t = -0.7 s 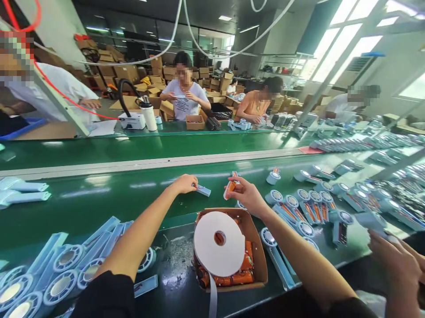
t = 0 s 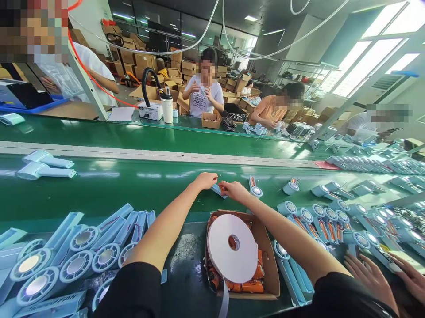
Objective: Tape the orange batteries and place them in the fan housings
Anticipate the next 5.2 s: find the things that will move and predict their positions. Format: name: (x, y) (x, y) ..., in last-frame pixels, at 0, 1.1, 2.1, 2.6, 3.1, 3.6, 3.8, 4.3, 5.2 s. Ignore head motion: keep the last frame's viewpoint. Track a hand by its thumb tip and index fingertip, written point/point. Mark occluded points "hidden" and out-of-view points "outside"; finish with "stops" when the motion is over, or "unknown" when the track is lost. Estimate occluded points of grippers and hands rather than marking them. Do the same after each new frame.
white tape roll: (232, 246) (232, 242) (198, 248) (214, 265) (219, 274) (246, 315) (237, 256) (235, 252) (235, 252)
orange battery: (220, 190) (266, 194) stops
orange battery: hidden hidden (262, 242) (287, 268) (282, 286) (328, 263) (355, 246) (330, 286) (243, 190)
light blue fan housing: (215, 188) (261, 192) stops
light blue fan housing: (157, 237) (157, 237) (157, 237) (157, 237) (157, 237) (157, 237) (157, 237) (159, 231) (219, 194)
left hand: (218, 185)/(215, 181) (205, 261)/(227, 246) (193, 277)/(200, 254) (191, 282)/(217, 268) (188, 281)/(223, 282) outside/(249, 313) (225, 310)/(241, 264) (170, 246)/(157, 236) (216, 195)/(215, 195)
right hand: (222, 194)/(218, 188) (312, 282)/(294, 292) (248, 235)/(242, 221) (260, 258)/(259, 236) (260, 290)/(249, 269) (312, 243)/(303, 233) (335, 225)/(339, 209) (320, 275)/(325, 265) (235, 189)/(238, 185)

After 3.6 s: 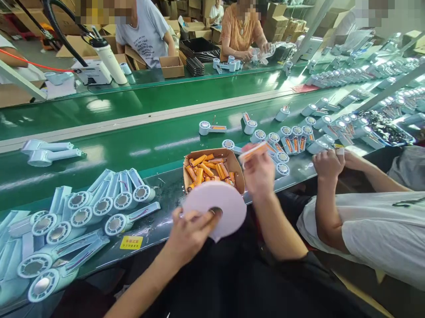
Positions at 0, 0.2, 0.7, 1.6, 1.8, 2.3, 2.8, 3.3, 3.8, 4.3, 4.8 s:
white tape roll: (214, 210) (208, 181) (204, 179) (204, 179) (204, 179) (204, 179) (204, 179) (204, 179) (204, 179) (204, 179) (190, 172)
orange battery: (253, 154) (275, 134) (259, 171) (202, 128) (199, 130) (203, 135) (203, 137) (208, 137) (214, 137) (219, 134) (241, 132)
light blue fan housing: (139, 186) (139, 186) (141, 183) (192, 144) (195, 142) (198, 142) (201, 140) (205, 139) (209, 136) (216, 130) (235, 129)
left hand: (204, 227)/(217, 209) (205, 214)/(212, 185) (157, 192)/(145, 189) (192, 147)/(193, 148) (193, 149)/(194, 150) (202, 140)/(198, 139) (204, 138)/(200, 136) (207, 137)/(204, 136) (209, 135)/(207, 134) (214, 130)/(212, 128) (189, 197)/(193, 178)
right hand: (256, 150)/(254, 148) (272, 130)/(281, 117) (264, 172)/(271, 166) (201, 132)/(204, 129) (198, 136)/(200, 134) (204, 141)/(208, 141) (203, 144)/(203, 144) (208, 146)/(206, 144) (217, 137)/(215, 137) (219, 134)/(223, 134) (232, 192)/(227, 190)

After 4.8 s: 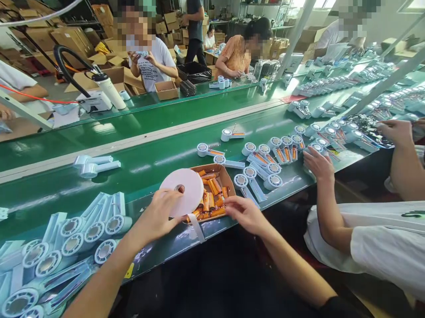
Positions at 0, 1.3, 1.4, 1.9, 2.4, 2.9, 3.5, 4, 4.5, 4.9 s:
white tape roll: (181, 192) (172, 206) (172, 204) (173, 206) (174, 207) (175, 207) (177, 209) (183, 211) (184, 203) (191, 204)
orange battery: hidden (203, 187) (205, 183) (205, 196) (211, 189) (208, 198) (203, 197) (194, 203) (206, 197) (219, 186)
left hand: (182, 217)/(186, 197) (171, 224)/(174, 207) (170, 225)/(174, 208) (167, 228)/(176, 207) (170, 228)/(176, 209) (169, 229)/(177, 209) (170, 231)/(182, 209) (169, 227)/(188, 214) (172, 219)/(193, 207) (198, 222)/(196, 205)
right hand: (222, 210)/(219, 207) (209, 181)/(208, 180) (216, 174)/(209, 172) (206, 197)/(202, 190) (215, 190)/(208, 179) (212, 202)/(212, 191) (215, 191)/(209, 169) (205, 193)/(197, 183) (211, 190)/(209, 178) (217, 186)/(230, 175)

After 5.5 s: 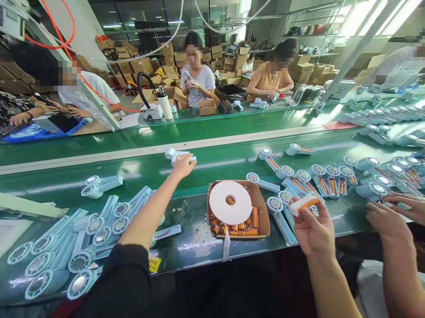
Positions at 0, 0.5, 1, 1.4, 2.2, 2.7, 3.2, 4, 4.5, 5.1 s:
white tape roll: (230, 201) (230, 201) (230, 201) (230, 201) (230, 201) (230, 201) (227, 199) (201, 203) (216, 217) (217, 213)
orange battery: (306, 204) (308, 189) (227, 160) (225, 164) (233, 167) (259, 163) stops
orange battery: hidden hidden hidden hidden hidden hidden hidden (245, 204) (249, 198) (252, 212)
light blue fan housing: (184, 160) (201, 164) (217, 167) (219, 167) (224, 165) (231, 166) (253, 160) stops
left hand: (203, 165)/(201, 160) (198, 171)/(201, 171) (220, 170)/(219, 169) (223, 167)/(221, 164) (229, 164)/(226, 161) (231, 161)/(231, 158) (218, 224)/(229, 205) (200, 225)/(201, 206) (205, 242)/(217, 219) (195, 226)/(222, 220)
right hand: (297, 208)/(306, 199) (305, 193)/(314, 184) (228, 167)/(226, 159) (227, 172)/(223, 164) (233, 166)/(231, 171) (238, 167)/(234, 164) (269, 216)/(261, 216) (247, 204)/(244, 194) (254, 220)/(246, 218) (249, 223)/(244, 201)

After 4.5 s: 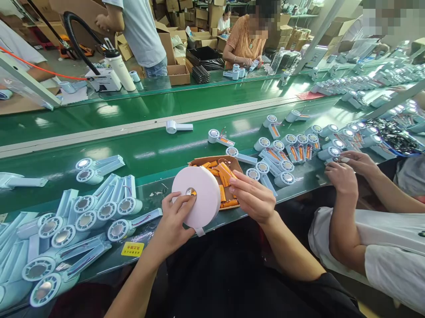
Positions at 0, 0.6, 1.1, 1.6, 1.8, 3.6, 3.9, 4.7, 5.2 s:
white tape roll: (195, 195) (196, 191) (206, 192) (202, 186) stops
orange battery: (227, 172) (233, 189) (252, 177) (280, 159) (277, 163) (200, 132) (200, 136) (210, 138) (220, 139)
light blue fan housing: (178, 127) (178, 127) (178, 127) (178, 127) (188, 119) (192, 142) (196, 143) (204, 140) (214, 136)
left hand: (187, 219)/(197, 197) (174, 207)/(202, 198) (212, 216)/(212, 195) (200, 144)/(199, 141) (197, 125)/(189, 114) (220, 143)/(218, 139) (232, 139)/(229, 136) unknown
right hand: (233, 193)/(225, 192) (228, 196)/(223, 175) (247, 174)/(246, 166) (274, 167)/(280, 161) (278, 175)/(286, 174) (206, 136)/(203, 130) (206, 143)/(201, 139) unknown

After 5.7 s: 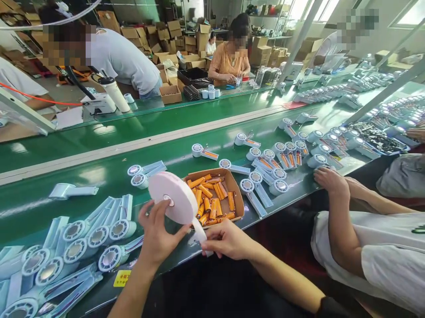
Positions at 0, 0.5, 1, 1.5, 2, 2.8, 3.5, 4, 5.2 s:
white tape roll: (173, 198) (166, 198) (170, 207) (172, 209) (206, 194) (204, 197) (204, 197) (204, 197) (176, 198)
orange battery: hidden (191, 184) (200, 189) (206, 189) (257, 155) (220, 144) (197, 144) hidden (208, 145)
light blue fan housing: (143, 169) (143, 169) (143, 169) (143, 169) (143, 169) (189, 147) (191, 146) (195, 142) (202, 143)
left hand: (181, 219)/(171, 202) (172, 218)/(167, 204) (166, 229)/(173, 211) (181, 225)/(180, 208) (206, 214)/(202, 189) (191, 151)/(191, 148) (197, 147)/(194, 146) (200, 143)/(200, 140) (176, 217)/(178, 201)
right hand: (199, 251)/(198, 248) (194, 183)/(187, 180) (199, 195)/(194, 182) (204, 192)/(202, 185) (261, 152)/(258, 149) (220, 147)/(225, 139) (199, 149)/(198, 147) (199, 150)/(196, 148) (213, 187)/(214, 182)

